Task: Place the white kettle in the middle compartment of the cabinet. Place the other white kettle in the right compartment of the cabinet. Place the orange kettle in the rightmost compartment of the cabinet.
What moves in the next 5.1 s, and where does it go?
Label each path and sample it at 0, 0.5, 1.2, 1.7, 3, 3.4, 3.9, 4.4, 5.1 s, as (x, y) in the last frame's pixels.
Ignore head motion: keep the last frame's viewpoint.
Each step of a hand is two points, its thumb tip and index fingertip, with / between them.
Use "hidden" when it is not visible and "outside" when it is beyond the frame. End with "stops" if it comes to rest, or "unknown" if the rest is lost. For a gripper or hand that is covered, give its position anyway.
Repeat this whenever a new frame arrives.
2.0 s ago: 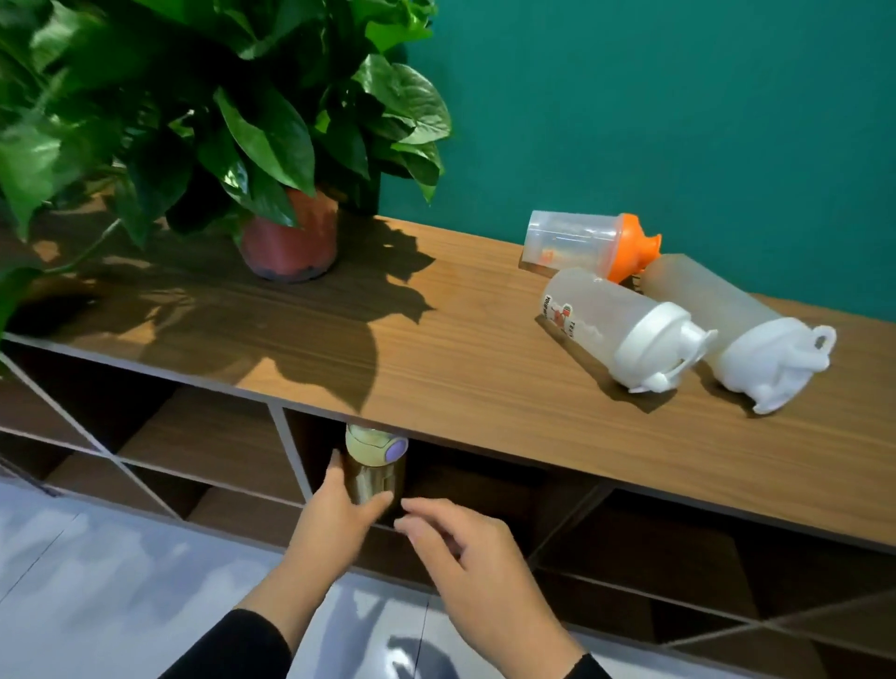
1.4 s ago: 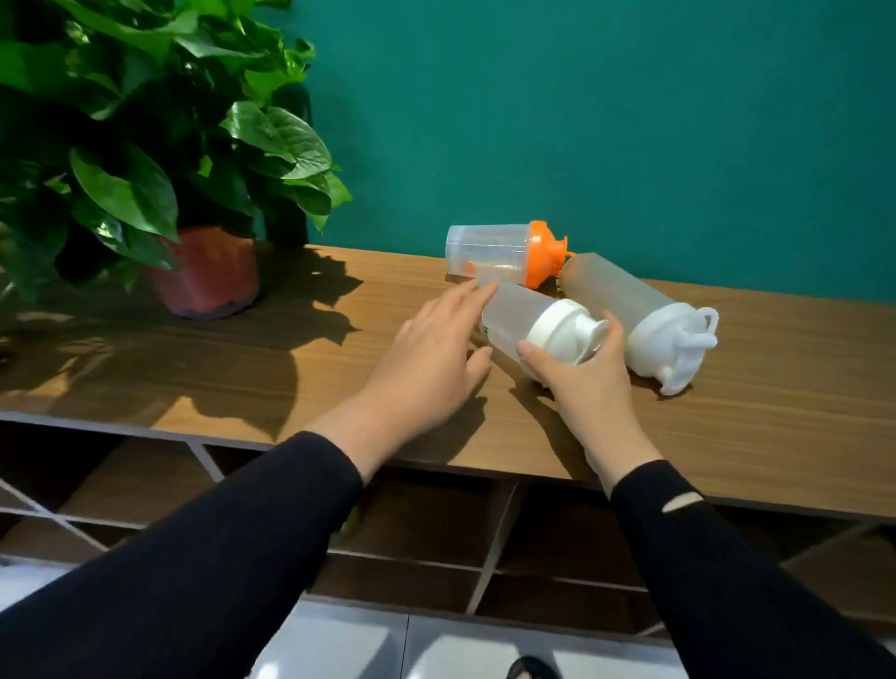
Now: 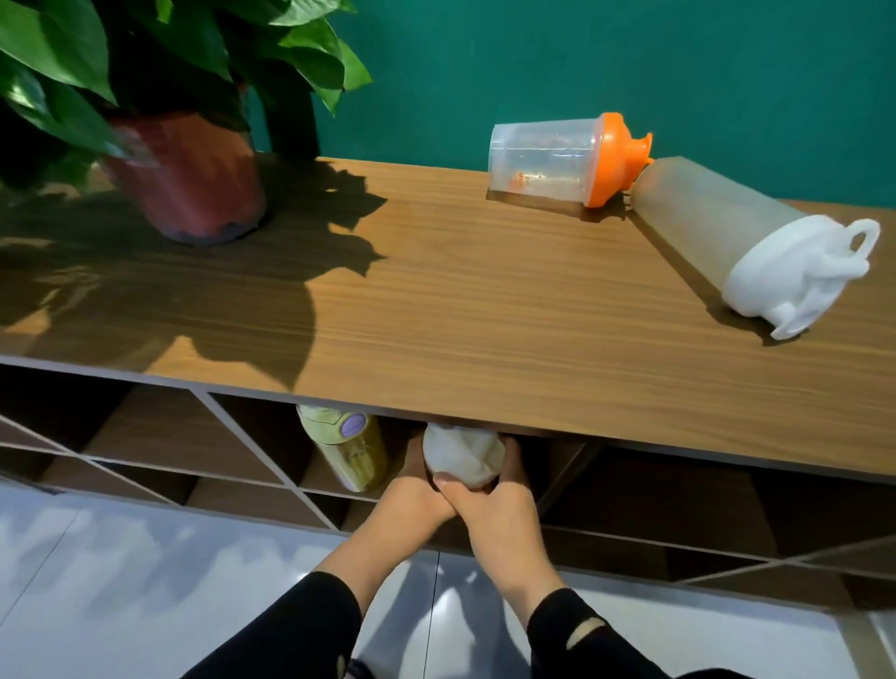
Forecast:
tall frosted shaker bottle with white lid: (749, 245) (749, 245) (755, 226) outside (641, 485) stops
clear shaker bottle with orange lid: (568, 161) (568, 161) (568, 161) (568, 161) (568, 161) (568, 161) (588, 157) (743, 170) (819, 568)
left hand: (451, 499)/(455, 510) (481, 544)/(486, 540) (649, 336)/(612, 285) outside (636, 537)/(590, 489) (651, 372)/(706, 352) (590, 207)/(607, 98) (737, 256)/(725, 115) (869, 649)/(888, 564)
right hand: (442, 476)/(468, 498) (525, 551)/(515, 576) (756, 252)/(895, 210) outside (633, 524)/(660, 519) (732, 317)/(704, 292) (656, 276)/(669, 250) (830, 251)/(818, 225) outside/(875, 553)

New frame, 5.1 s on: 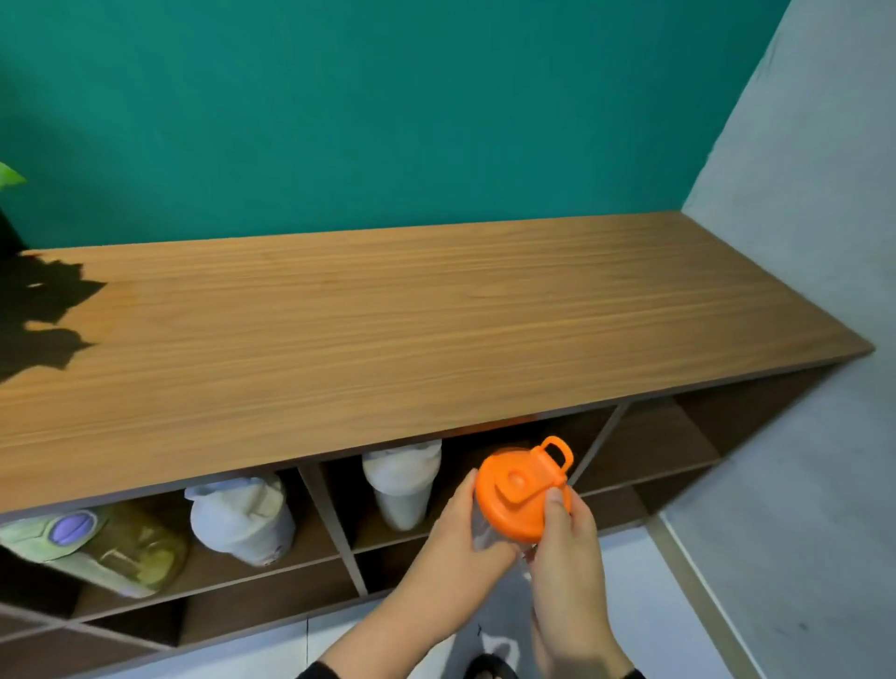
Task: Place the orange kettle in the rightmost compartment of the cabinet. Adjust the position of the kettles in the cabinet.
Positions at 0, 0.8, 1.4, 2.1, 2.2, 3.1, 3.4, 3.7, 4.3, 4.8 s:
clear shaker bottle with orange lid: (515, 501) (502, 467) (503, 461) (512, 462) stops
left hand: (528, 550)/(527, 482) (489, 493)/(484, 472) (494, 491)/(487, 448) (417, 544)/(400, 510) (411, 540)/(412, 505) (388, 543)/(398, 528) (238, 565)/(243, 553) (216, 581)/(204, 544) (217, 565)/(220, 508) (116, 603)/(63, 596)
right hand: (556, 486)/(551, 475) (530, 473)/(524, 477) (540, 468)/(526, 460) (456, 493)/(449, 484) (438, 495)/(431, 476) (412, 551)/(407, 578) (271, 580)/(275, 548) (241, 563)/(267, 534) (254, 560)/(285, 508) (157, 596)/(176, 545)

